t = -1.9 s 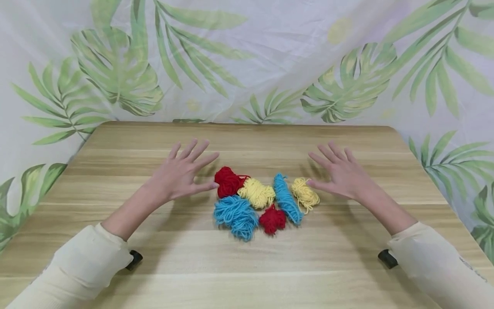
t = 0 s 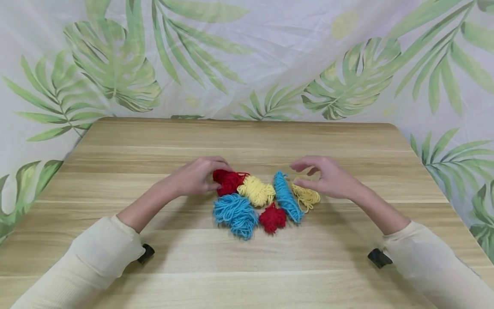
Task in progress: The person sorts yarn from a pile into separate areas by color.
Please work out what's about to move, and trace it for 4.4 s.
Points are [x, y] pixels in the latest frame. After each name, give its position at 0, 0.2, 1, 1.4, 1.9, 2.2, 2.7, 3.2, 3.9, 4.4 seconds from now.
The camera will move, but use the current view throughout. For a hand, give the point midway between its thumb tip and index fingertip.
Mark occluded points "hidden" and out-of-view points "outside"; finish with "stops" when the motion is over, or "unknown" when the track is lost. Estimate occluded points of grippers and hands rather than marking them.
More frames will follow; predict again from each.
large red yarn bundle: [228, 181] [226, 180] [218, 179] [214, 177] [200, 174] [192, 172] [178, 164] [167, 159] [150, 157] [138, 158]
left hand: [218, 178] [216, 176] [206, 177] [201, 175] [187, 173] [180, 173] [172, 163] [160, 159] [143, 158] [131, 158]
right hand: [283, 175] [280, 174] [274, 176] [272, 179] [266, 182] [265, 184] [264, 185] [264, 183] [261, 194] [260, 201]

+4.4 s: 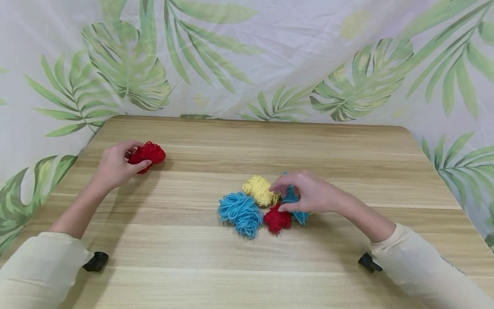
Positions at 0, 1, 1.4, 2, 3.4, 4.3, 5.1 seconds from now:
large red yarn bundle: [147, 155] [136, 159] stops
small red yarn bundle: [277, 220] [277, 220] [276, 219] [277, 219] [260, 195] [253, 189] [239, 189]
left hand: [141, 155] [129, 154] [128, 155] [128, 157] [127, 164] stops
right hand: [265, 201] [265, 217] [266, 219] [270, 217] [251, 194] [245, 188] [231, 187]

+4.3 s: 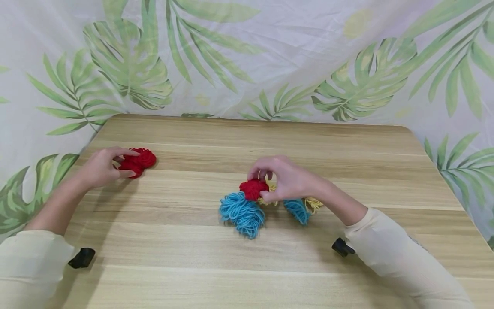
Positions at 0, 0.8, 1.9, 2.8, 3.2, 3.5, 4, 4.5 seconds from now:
small red yarn bundle: [254, 189] [240, 188] [216, 175] [201, 172] [193, 168] [187, 166] [182, 165] [177, 160]
right hand: [246, 187] [233, 187] [211, 176] [195, 172] [187, 166] [177, 163] [171, 165] [167, 161]

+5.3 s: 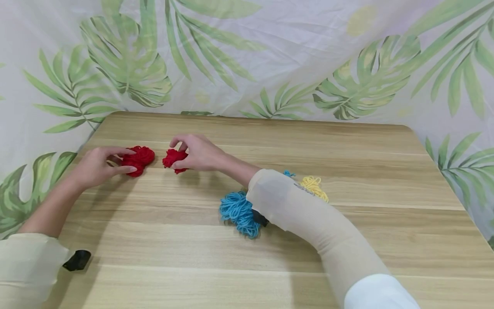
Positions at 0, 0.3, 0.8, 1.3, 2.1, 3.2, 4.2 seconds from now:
small red yarn bundle: [174, 160] [170, 159] [162, 159] [158, 158] [159, 163] [156, 166] [160, 167]
right hand: [163, 158] [159, 159] [156, 158] [154, 157] [159, 162] [156, 161] [164, 169]

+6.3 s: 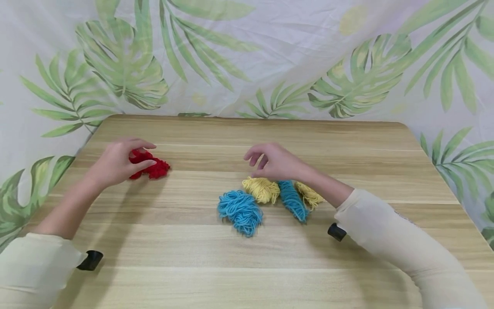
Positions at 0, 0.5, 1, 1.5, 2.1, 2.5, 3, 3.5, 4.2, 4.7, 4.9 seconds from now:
narrow blue yarn skein: [292, 200] [292, 200] [292, 200] [292, 197] [290, 190] [287, 184] [286, 175] [283, 167] [280, 155] [281, 150] [282, 148]
left hand: [147, 157] [166, 158] [178, 158] [184, 159] [191, 162] [194, 164] [200, 167] [203, 168] [211, 172] [217, 179] [222, 184]
right hand: [240, 168] [259, 171] [273, 177] [272, 186] [272, 184] [272, 176] [271, 168] [268, 160] [266, 149] [267, 142] [268, 141]

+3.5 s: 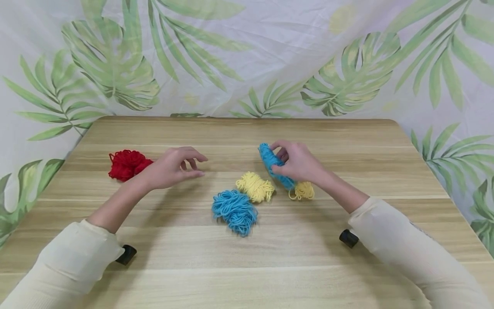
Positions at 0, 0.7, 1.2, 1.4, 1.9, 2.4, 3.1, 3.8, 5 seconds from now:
narrow blue yarn skein: [276, 167] [273, 155] [274, 149] [275, 147] [276, 143] stops
left hand: [197, 169] [204, 172] [211, 179] [215, 184] [224, 193] [225, 201] [224, 201] [223, 200] [226, 196]
right hand: [262, 159] [259, 148] [260, 142] [261, 140] [263, 135] [263, 134] [260, 136] [261, 140] [266, 140]

